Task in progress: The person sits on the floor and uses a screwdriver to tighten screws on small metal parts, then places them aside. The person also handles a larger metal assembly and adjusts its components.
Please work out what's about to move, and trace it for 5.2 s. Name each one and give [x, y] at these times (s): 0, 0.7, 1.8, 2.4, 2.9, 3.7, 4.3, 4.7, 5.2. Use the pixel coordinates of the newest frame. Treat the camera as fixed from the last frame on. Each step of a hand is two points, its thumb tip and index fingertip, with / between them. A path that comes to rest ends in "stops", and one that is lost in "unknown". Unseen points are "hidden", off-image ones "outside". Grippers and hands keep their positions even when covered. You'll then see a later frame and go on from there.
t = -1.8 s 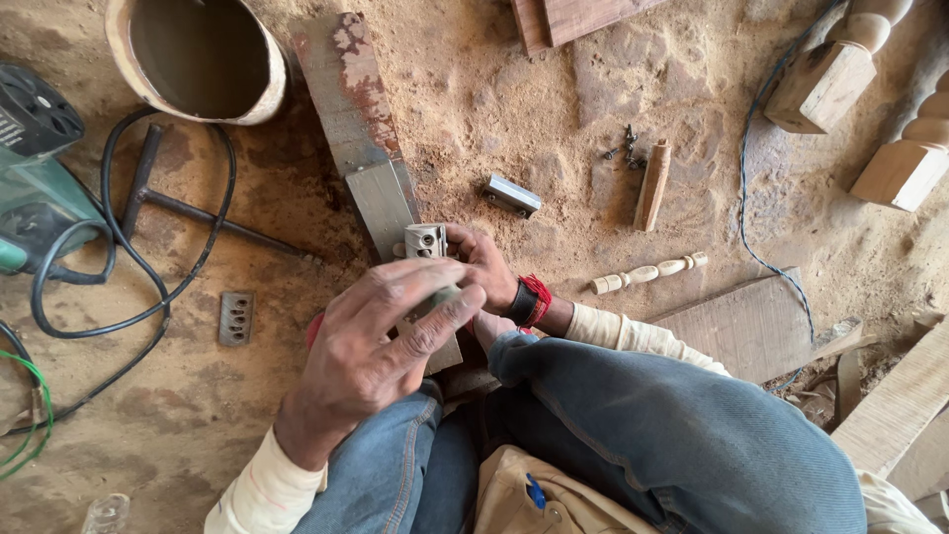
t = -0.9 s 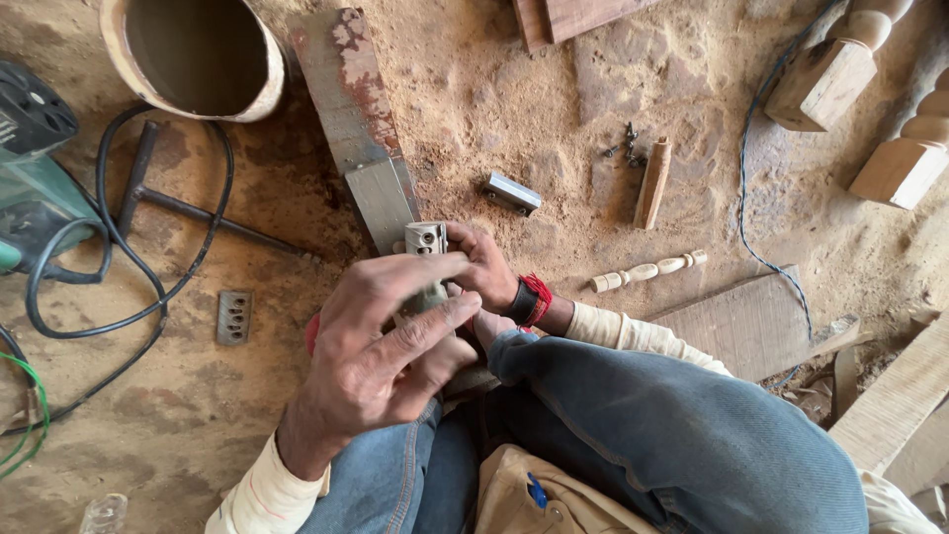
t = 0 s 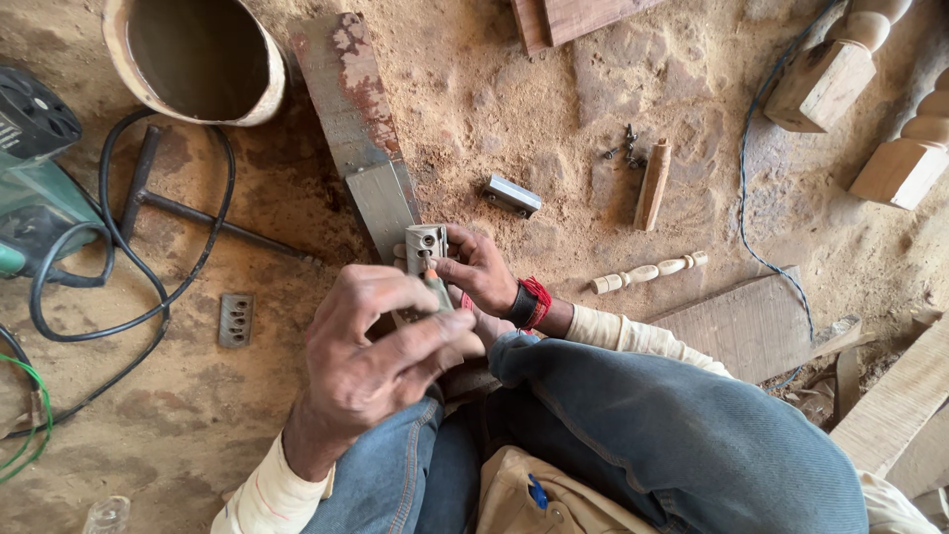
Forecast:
orange and green screwdriver: [433, 279] [435, 276] [449, 286] [459, 300] [429, 292] [362, 325] [375, 359] [381, 380] [395, 373]
metal plate with holes: [424, 251] [425, 248] [426, 253] [427, 248] [425, 256] [396, 279] [401, 308] [405, 330] [409, 330]
slotted rectangular metal frame: [442, 248] [443, 246] [443, 249] [444, 247] [442, 250] [410, 268] [411, 298] [413, 320] [417, 321]
left hand: [481, 356]/[471, 318] [458, 340]/[467, 307] [480, 352]/[498, 322] [492, 365]/[494, 323] [431, 349]/[434, 307] [363, 345]/[356, 315] [375, 384]/[363, 351] [383, 406]/[377, 377] [403, 386]/[392, 368]
right hand: [435, 263]/[418, 234] [439, 264]/[419, 233] [436, 265]/[423, 235] [441, 264]/[425, 232] [433, 268]/[419, 239] [397, 290]/[392, 264] [406, 320]/[394, 293] [407, 346]/[396, 324] [411, 344]/[402, 317]

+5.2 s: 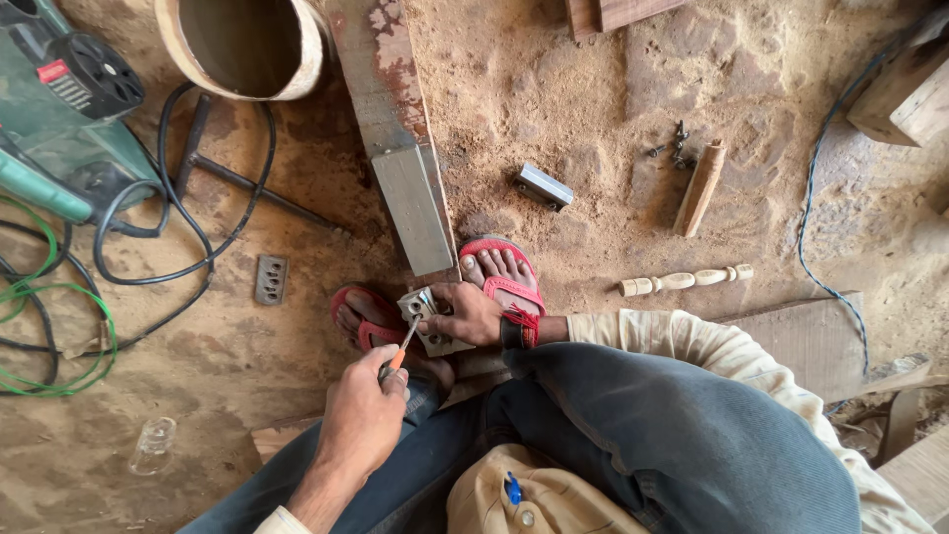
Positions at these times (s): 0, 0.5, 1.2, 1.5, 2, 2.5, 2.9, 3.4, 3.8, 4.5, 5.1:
orange and green screwdriver: [397, 357] [403, 348] [400, 341] [357, 332] [307, 280] stops
metal plate with holes: [423, 314] [422, 318] [419, 314] [422, 308] [439, 293] [418, 283] [430, 297] [440, 300] stops
slotted rectangular metal frame: [432, 307] [431, 309] [429, 302] [430, 297] [448, 285] [435, 277] [443, 293] [455, 296] stops
left hand: [403, 371]/[397, 351] [392, 401]/[396, 352] [391, 388]/[389, 342] [336, 377]/[348, 336] [310, 298]/[295, 273] [438, 328]/[395, 250] [426, 321]/[419, 269] [437, 333]/[422, 266] stops
right hand: [422, 329]/[419, 301] [420, 331]/[417, 303] [419, 326]/[412, 298] [419, 317]/[417, 294] [443, 303]/[429, 284] [465, 242]/[422, 242] [460, 202]/[412, 253] [465, 204]/[421, 245] [455, 206]/[421, 245] [437, 217]/[425, 265] [437, 218]/[430, 263]

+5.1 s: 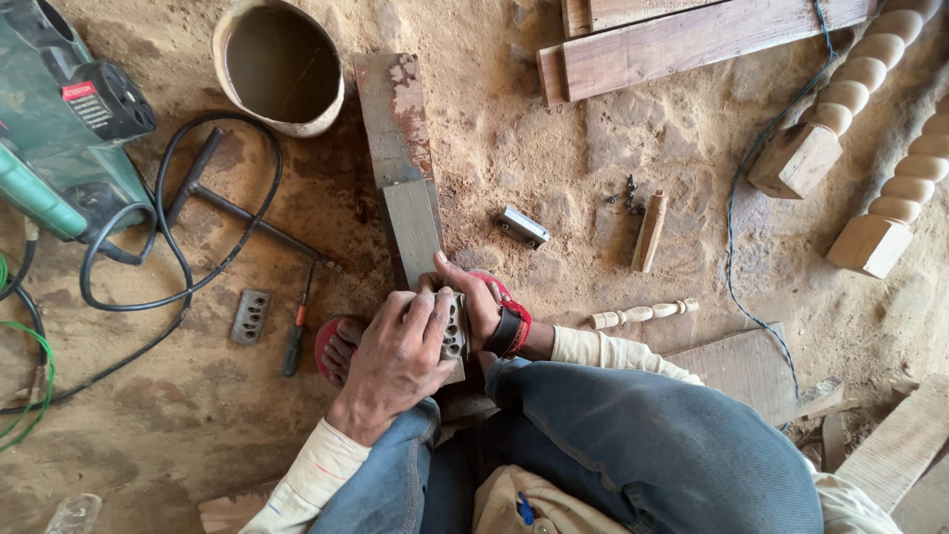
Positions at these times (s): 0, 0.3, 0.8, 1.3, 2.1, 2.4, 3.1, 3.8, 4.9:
metal plate with holes: [451, 326] [448, 325] [386, 310] [324, 287] [292, 253] stops
slotted rectangular metal frame: [463, 322] [464, 320] [482, 296] [523, 258] [584, 279] [597, 287] [626, 308] [805, 334] hidden
shiny bluish metal block: [523, 225] [523, 225] [523, 225] [523, 225] [523, 225] [523, 225] [523, 225] [523, 225] [543, 228]
left hand: [450, 355]/[446, 288] [456, 358]/[441, 286] [412, 343]/[357, 278] [341, 308]/[296, 259] [273, 296]/[279, 240] [245, 280]/[245, 223] [511, 318]/[522, 314] [469, 217]/[477, 189] [522, 242]/[522, 216]
right hand: [441, 253]/[435, 293] [440, 254]/[438, 289] [488, 233]/[467, 279] [543, 206]/[511, 199] [610, 252]/[584, 239] [620, 259]/[600, 238] [655, 284]/[636, 261] [876, 338]/[828, 314] [698, 305]/[689, 308]

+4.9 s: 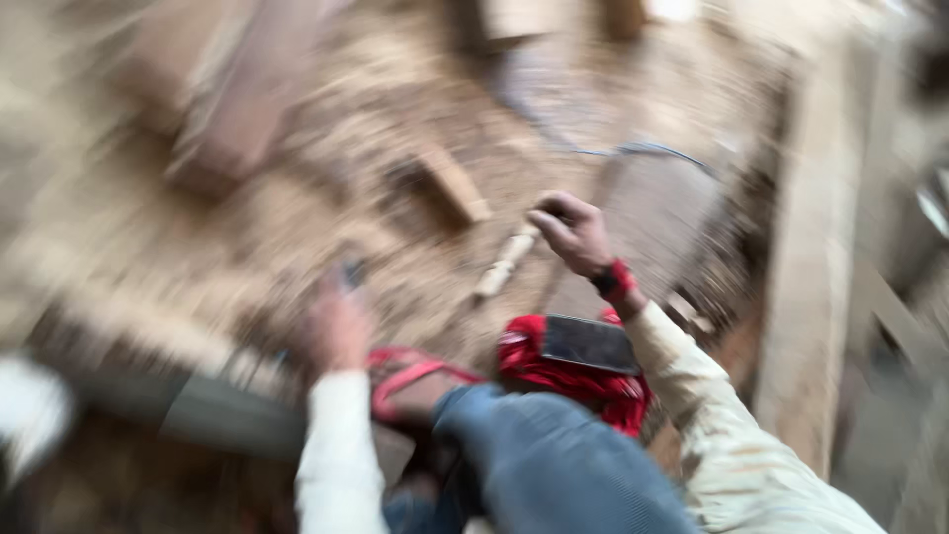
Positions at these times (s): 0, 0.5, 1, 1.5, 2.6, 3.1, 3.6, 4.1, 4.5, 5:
slotted rectangular metal frame: hidden [322, 369] [301, 404] [296, 439] [300, 419] [291, 428] [265, 434] [302, 408] [312, 401] [324, 396]
left hand: [357, 292]/[335, 271] [231, 390]/[215, 360] outside [263, 494]/[247, 486] [309, 482]/[294, 478] [307, 483]/[297, 476] [305, 479]/[297, 472] [314, 476]/[302, 471] [310, 481]/[300, 474] [308, 481]/[297, 477]
right hand: [535, 215]/[534, 218] [339, 278]/[337, 302] [313, 291]/[311, 334] [308, 306]/[308, 368] [313, 306]/[323, 354] [313, 309]/[316, 362] [317, 281]/[306, 368] [323, 286]/[324, 360] [334, 274]/[332, 351] [333, 308]/[323, 349]

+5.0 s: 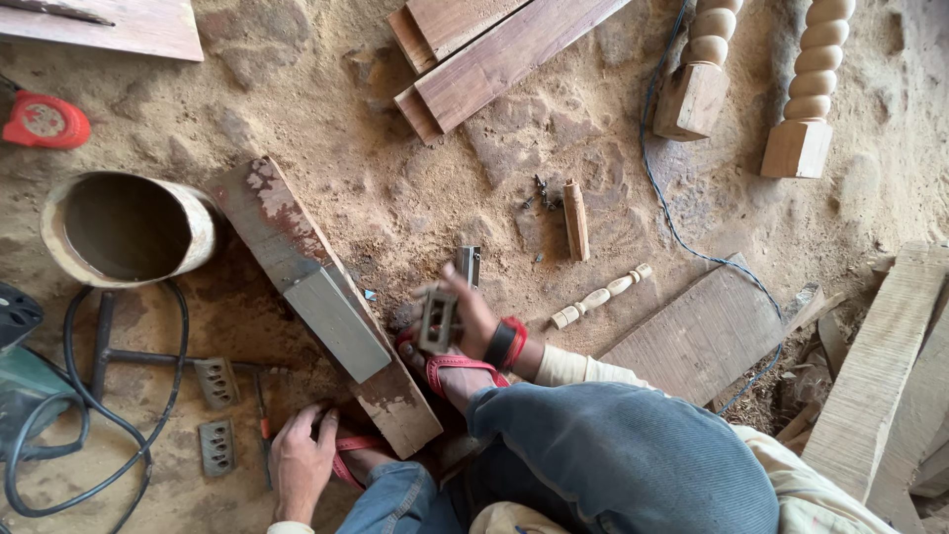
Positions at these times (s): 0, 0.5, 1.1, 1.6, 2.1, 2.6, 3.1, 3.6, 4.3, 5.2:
slotted rectangular metal frame: [437, 320] [431, 305] [464, 267] [383, 368] [215, 479] outside outside stops
shiny bluish metal block: [467, 267] [467, 267] [468, 258] [382, 347] [209, 458] outside outside stops
black power cord: [145, 448] [145, 448] [145, 448] [145, 448] [145, 448] [145, 448] [145, 448] outside [34, 387] hidden
left hand: [331, 412]/[319, 406] [332, 412]/[322, 404] [331, 408]/[321, 401] [380, 434]/[339, 363] [248, 474]/[233, 473] outside [206, 402]/[161, 388] outside [29, 364]/[31, 360] unknown
right hand: [443, 268]/[414, 299] [436, 297]/[426, 267] [451, 269]/[469, 239] [396, 354]/[378, 327] [351, 395]/[316, 345] [520, 233]/[496, 214] [594, 395]/[561, 359] [559, 414]/[506, 383] [550, 405]/[501, 375] [556, 511]/[499, 466]

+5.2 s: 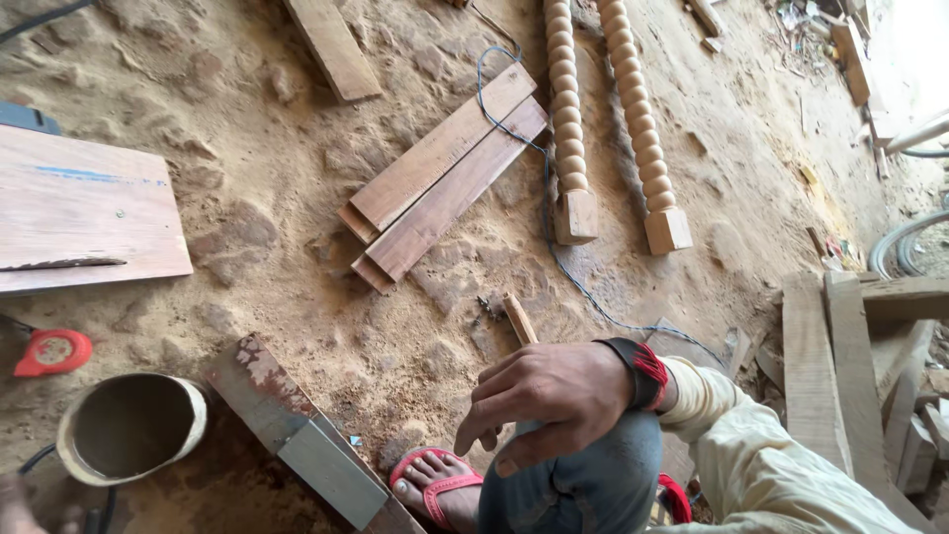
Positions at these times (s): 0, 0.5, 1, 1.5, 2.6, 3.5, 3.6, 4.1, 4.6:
grey sharpening stone: [334, 472] [334, 472] [334, 472] [334, 472] [230, 379] [196, 340] stops
stained wooden beam: [323, 452] [323, 452] [323, 452] [323, 452] [323, 452] [325, 406] [342, 409] [378, 321] [402, 291]
right hand: [505, 476]/[459, 451] [521, 441]/[483, 420] [514, 382]/[475, 365] [525, 336]/[501, 306] [301, 402]/[307, 312] [312, 460]/[324, 370] [332, 460]/[341, 370] [400, 351]/[356, 260] [443, 293]/[400, 232]

